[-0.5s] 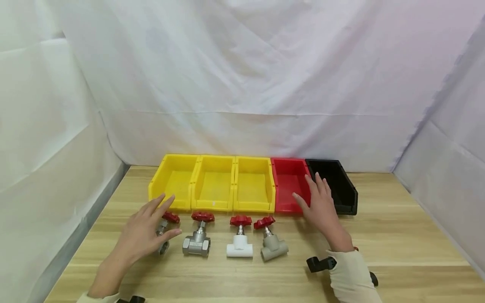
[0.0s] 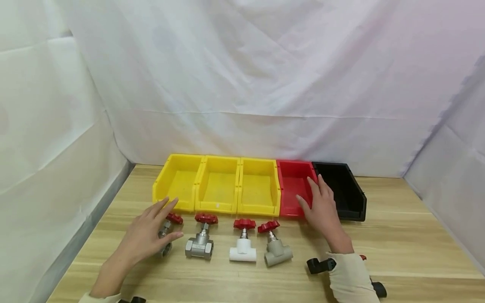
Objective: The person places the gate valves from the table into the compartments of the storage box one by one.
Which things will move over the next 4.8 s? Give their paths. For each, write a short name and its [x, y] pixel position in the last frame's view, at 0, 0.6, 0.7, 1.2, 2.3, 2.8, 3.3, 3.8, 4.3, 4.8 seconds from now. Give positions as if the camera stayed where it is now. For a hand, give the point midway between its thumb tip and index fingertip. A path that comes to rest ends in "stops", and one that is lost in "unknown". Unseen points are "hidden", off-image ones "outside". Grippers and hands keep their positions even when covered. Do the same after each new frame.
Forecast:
left hand: [178, 218] [176, 218] [176, 219] [176, 224] [164, 240] [166, 250] stops
right hand: [305, 190] [312, 189] stops

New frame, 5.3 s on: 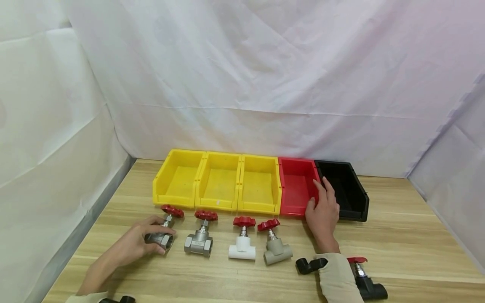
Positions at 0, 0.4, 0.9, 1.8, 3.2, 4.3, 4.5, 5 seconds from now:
steel gate valve with red handwheel: [164, 231] [166, 231] [171, 223] [175, 200] [181, 180] [186, 178] stops
left hand: [169, 245] [172, 248] [175, 237] [178, 214] [184, 190] [189, 187] stops

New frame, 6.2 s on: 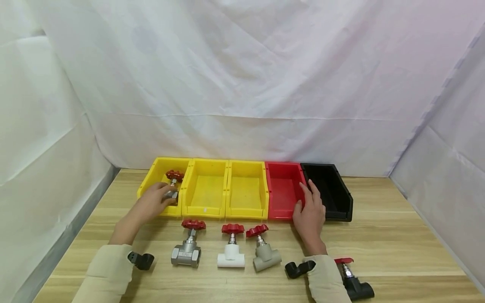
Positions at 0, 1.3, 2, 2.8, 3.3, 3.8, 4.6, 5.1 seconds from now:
left hand: [174, 195] [171, 216] [180, 230] [193, 251] [196, 257] stops

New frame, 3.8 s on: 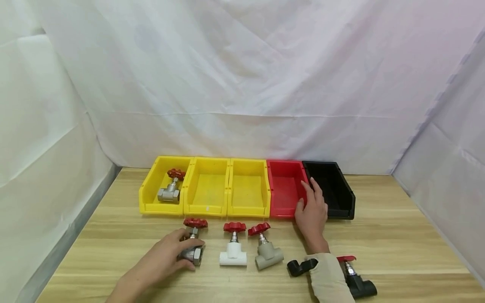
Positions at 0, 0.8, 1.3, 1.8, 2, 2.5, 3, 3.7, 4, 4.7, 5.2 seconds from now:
steel gate valve with red handwheel: [192, 243] [192, 244] [192, 243] [194, 243] [194, 243] [194, 242] [195, 236] [197, 217] [200, 205] [203, 191] [208, 186]
left hand: [200, 258] [200, 257] [200, 258] [201, 258] [201, 257] [202, 256] [201, 250] [204, 230] [207, 219] [212, 203] [216, 196]

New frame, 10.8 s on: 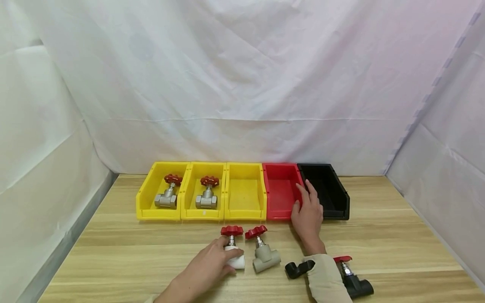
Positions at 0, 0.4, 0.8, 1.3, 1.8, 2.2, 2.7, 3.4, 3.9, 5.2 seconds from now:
white plastic gate valve with red handwheel: [231, 250] [232, 250] [232, 249] [232, 250] [235, 251] [234, 245] [236, 227] [242, 204] [245, 193] [247, 191]
left hand: [240, 266] [240, 265] [240, 265] [242, 265] [243, 268] [241, 260] [244, 240] [251, 216] [254, 204] [255, 199]

